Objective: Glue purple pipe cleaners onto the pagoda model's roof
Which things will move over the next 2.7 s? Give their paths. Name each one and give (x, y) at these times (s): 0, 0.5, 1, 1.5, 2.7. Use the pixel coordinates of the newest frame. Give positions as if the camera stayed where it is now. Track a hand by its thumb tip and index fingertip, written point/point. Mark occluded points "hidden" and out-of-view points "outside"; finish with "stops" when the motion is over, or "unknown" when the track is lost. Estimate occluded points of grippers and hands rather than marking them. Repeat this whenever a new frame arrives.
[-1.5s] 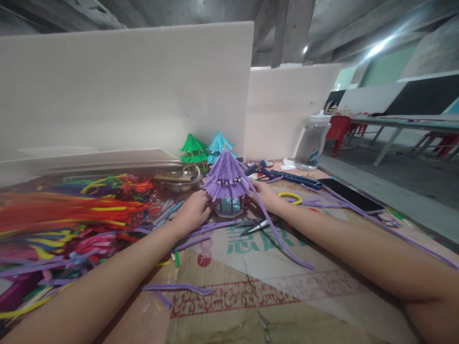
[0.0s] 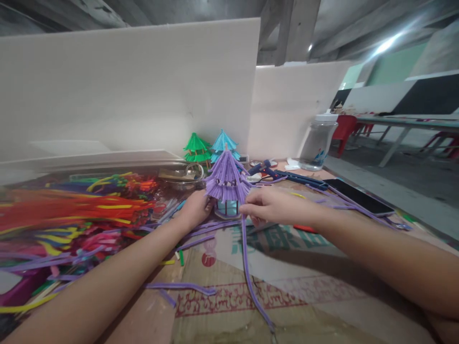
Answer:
long purple pipe cleaner: (245, 250) (253, 247) stops
right hand: (239, 211)/(256, 225) (256, 188)/(270, 196) (256, 188)/(240, 185) (253, 180)/(241, 173) (242, 165)/(230, 158)

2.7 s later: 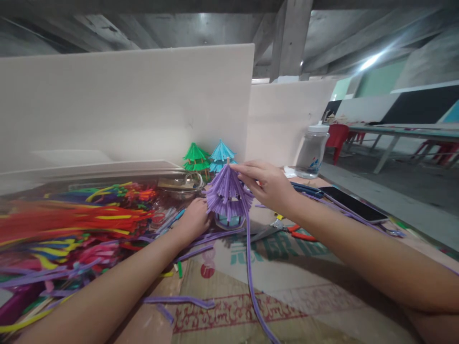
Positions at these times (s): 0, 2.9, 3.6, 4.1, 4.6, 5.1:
long purple pipe cleaner: (249, 258) (225, 280) stops
scissors with red and yellow handles: (280, 225) (268, 202) (274, 223) stops
left hand: (210, 212)/(215, 211) (204, 211)/(212, 209) (209, 212)/(214, 212) (199, 180)/(192, 188) (223, 160)/(221, 164) (225, 167)/(225, 168)
right hand: (240, 175)/(228, 168) (272, 208)/(259, 208) (289, 230)/(273, 224) (250, 171)/(248, 174) (229, 166)/(229, 168) (231, 167)/(223, 167)

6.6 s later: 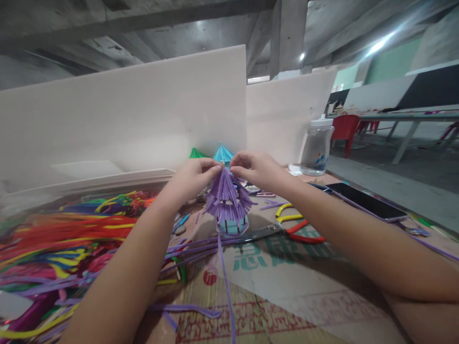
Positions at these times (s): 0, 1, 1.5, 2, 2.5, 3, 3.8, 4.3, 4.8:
left hand: (224, 169)/(224, 176) (230, 182)/(229, 176) (234, 190)/(231, 175) (232, 187)/(230, 176) (230, 182)/(229, 175) (231, 172)/(227, 175) (227, 169)/(225, 172) (219, 166)/(220, 169) (223, 168)/(224, 171)

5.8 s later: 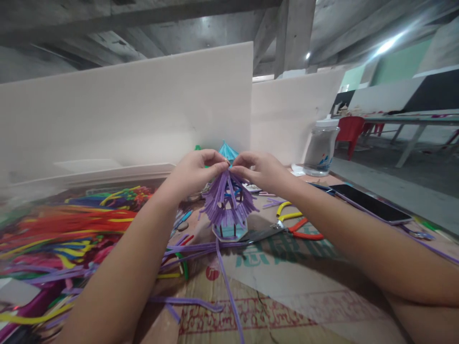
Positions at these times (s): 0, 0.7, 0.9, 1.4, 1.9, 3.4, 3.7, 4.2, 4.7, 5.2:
purple pipe-cleaner pagoda model: (229, 204) (225, 196) (223, 197) (223, 197) (225, 196) (229, 198) (226, 197) stops
long purple pipe cleaner: (229, 289) (229, 289) (229, 289) (229, 293) (223, 256) (268, 258) stops
blue hot glue gun: hidden hidden (261, 177) (261, 177) (261, 177) (265, 175) (274, 159) (276, 151) (267, 166) (267, 166)
right hand: (230, 169)/(234, 173) (236, 169)/(236, 171) (239, 165)/(240, 168) (239, 255)/(217, 267) (234, 258)/(228, 261) (267, 183)/(268, 180) (269, 167)/(271, 172) (266, 166)/(264, 162) (258, 181)/(269, 178) (257, 181)/(269, 179)

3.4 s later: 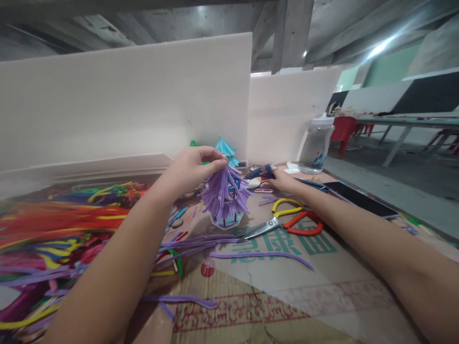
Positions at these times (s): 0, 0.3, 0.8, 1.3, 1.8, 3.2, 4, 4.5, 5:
blue hot glue gun: (261, 172) (271, 155) (275, 146) (265, 162) (265, 162) (267, 163) (268, 164) stops
right hand: (263, 180)/(264, 177) (266, 164)/(267, 169) (264, 162)/(261, 159) (255, 177)/(267, 175) (254, 177)/(266, 175) (256, 179)/(262, 175) (257, 182)/(260, 177) (259, 184)/(262, 178) (259, 186)/(260, 178)

